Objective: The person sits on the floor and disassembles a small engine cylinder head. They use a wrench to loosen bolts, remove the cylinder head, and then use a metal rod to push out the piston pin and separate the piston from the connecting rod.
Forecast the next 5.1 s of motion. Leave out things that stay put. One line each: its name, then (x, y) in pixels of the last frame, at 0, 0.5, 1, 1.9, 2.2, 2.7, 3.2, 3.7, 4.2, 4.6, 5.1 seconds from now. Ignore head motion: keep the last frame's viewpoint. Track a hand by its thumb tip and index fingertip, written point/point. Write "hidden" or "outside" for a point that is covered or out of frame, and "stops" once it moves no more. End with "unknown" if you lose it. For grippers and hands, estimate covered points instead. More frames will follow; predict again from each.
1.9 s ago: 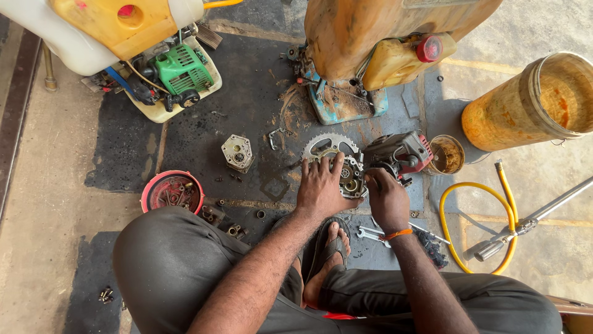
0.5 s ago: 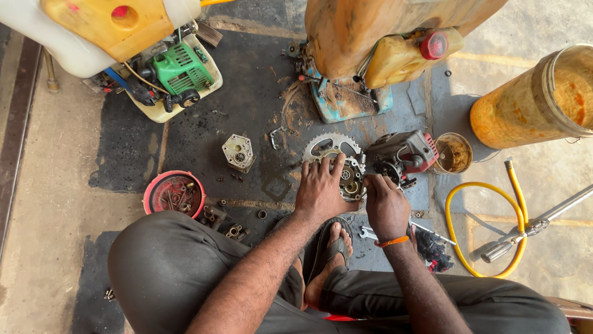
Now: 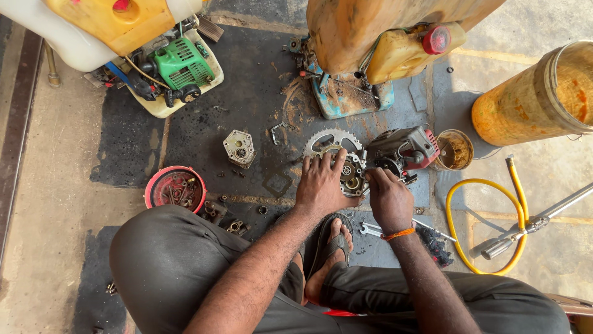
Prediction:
small green-handled screwdriver: (365, 173) (365, 173) (365, 173) (370, 181) (369, 179) (369, 182) (370, 184) (380, 186) (373, 177) (368, 176) (363, 172)
left hand: (360, 203)/(341, 146) (361, 203)/(342, 146) (362, 205)/(341, 147) (360, 209)/(347, 150) (361, 209)/(347, 151) (361, 208)/(347, 149) (362, 209)/(346, 150) (366, 209)/(346, 151) (361, 199)/(329, 155) (356, 202)/(329, 149) (356, 197)/(332, 144)
right hand: (369, 178)/(370, 177) (369, 178)/(371, 176) (368, 180)/(370, 178) (375, 183)/(376, 181) (376, 183)/(374, 180) (376, 185)/(375, 181) (375, 187)/(376, 183) (376, 181)/(379, 179) (367, 170)/(369, 168) (363, 168)/(364, 167) (358, 167)/(362, 165)

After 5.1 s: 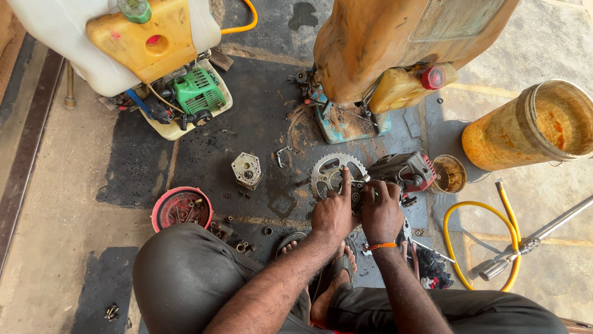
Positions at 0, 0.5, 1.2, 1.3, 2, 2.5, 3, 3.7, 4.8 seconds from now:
small green-handled screwdriver: (372, 192) (370, 189) (363, 184) (362, 183) (362, 178) (367, 183) (365, 179) (404, 228) (406, 208)
left hand: (365, 216)/(343, 166) (358, 211)/(341, 163) (352, 206)/(341, 162) (346, 202)/(342, 160) (362, 210)/(343, 159) (365, 211)/(344, 159) (366, 213)/(346, 160) (364, 227)/(350, 168) (345, 214)/(324, 172)
right hand: (368, 187)/(371, 185) (365, 185)/(367, 183) (362, 182)/(365, 183) (362, 182)/(365, 183) (363, 184)/(364, 181) (365, 180)/(366, 179) (367, 186)/(369, 182) (400, 230)/(402, 227) (396, 206)/(405, 205)

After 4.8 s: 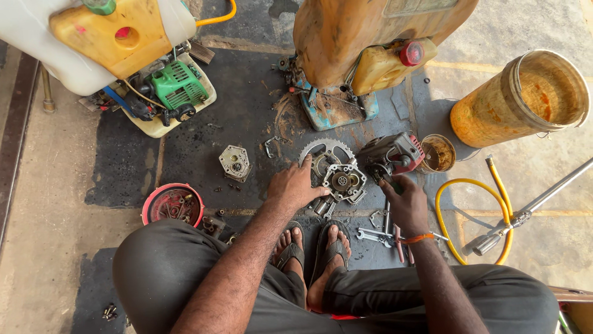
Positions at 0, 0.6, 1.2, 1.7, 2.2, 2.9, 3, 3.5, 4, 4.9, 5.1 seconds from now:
silver metal engine housing with gear: (343, 182) (341, 180) (348, 177) (351, 174) (349, 173) stops
small green-handled screwdriver: (389, 185) (375, 176) (386, 187) (377, 176) (373, 175) (375, 176) (370, 177) stops
left hand: (329, 194)/(306, 154) (330, 196)/(309, 156) (360, 199)/(338, 143) (347, 197)/(355, 150) (348, 197)/(353, 150) (346, 195)/(340, 145) (347, 193)/(341, 145) stops
right hand: (380, 184)/(389, 182) (367, 176)/(372, 173) (386, 186)/(381, 190) (376, 178)/(372, 176) (370, 177)/(369, 173) (368, 174)/(372, 173) stops

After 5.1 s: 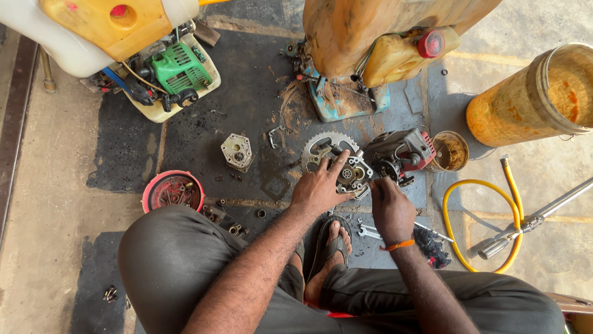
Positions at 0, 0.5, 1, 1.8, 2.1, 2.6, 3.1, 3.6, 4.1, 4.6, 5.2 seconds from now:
left hand: (354, 197)/(346, 149) (354, 198)/(346, 149) (354, 199)/(346, 149) (354, 198)/(347, 149) (353, 197)/(347, 149) (354, 198)/(348, 149) (355, 200)/(347, 149) (353, 207)/(342, 154) stops

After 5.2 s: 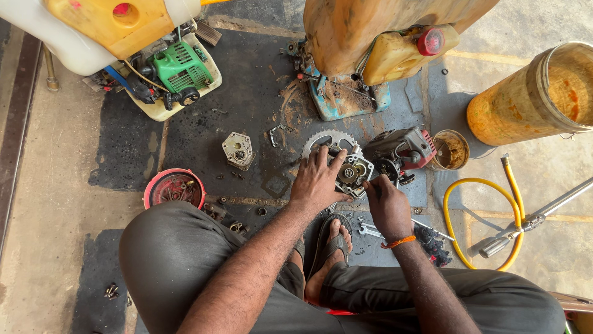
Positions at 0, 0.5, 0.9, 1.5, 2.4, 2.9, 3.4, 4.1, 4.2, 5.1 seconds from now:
small green-handled screwdriver: (370, 186) (374, 187) (374, 188) (377, 195) (369, 186) (366, 188) (374, 188) (388, 183) (387, 184) (371, 188)
right hand: (364, 185)/(373, 189) (365, 185)/(372, 190) (365, 185)/(372, 192) (371, 182)/(371, 192) (365, 186)/(371, 187) (364, 188)/(369, 191) (366, 186)/(371, 188) (384, 182)/(387, 184) (382, 185)/(384, 186) (367, 181)/(372, 182)

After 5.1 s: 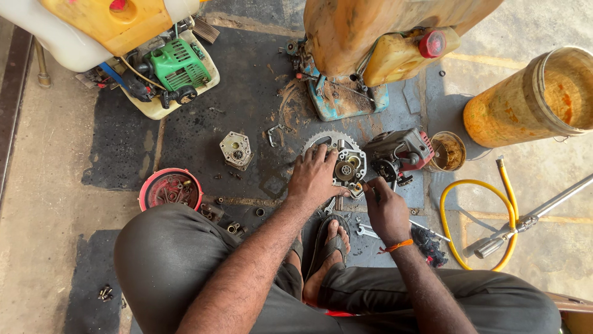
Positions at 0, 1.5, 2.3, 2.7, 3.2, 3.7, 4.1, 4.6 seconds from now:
small green-handled screwdriver: (371, 190) (366, 185) (366, 186) (364, 190) (366, 187) (368, 186) (361, 194) (378, 179)
left hand: (348, 199)/(332, 149) (349, 197)/(328, 151) (347, 196)/(327, 152) (351, 200)/(322, 160) (352, 200)/(323, 159) (353, 199)/(327, 157) stops
right hand: (367, 183)/(372, 184) (365, 183)/(367, 182) (366, 183)/(368, 184) (366, 187)/(367, 188) (365, 187)/(368, 188) (369, 186)/(372, 186) (364, 198)/(366, 195) (378, 180)/(381, 178)

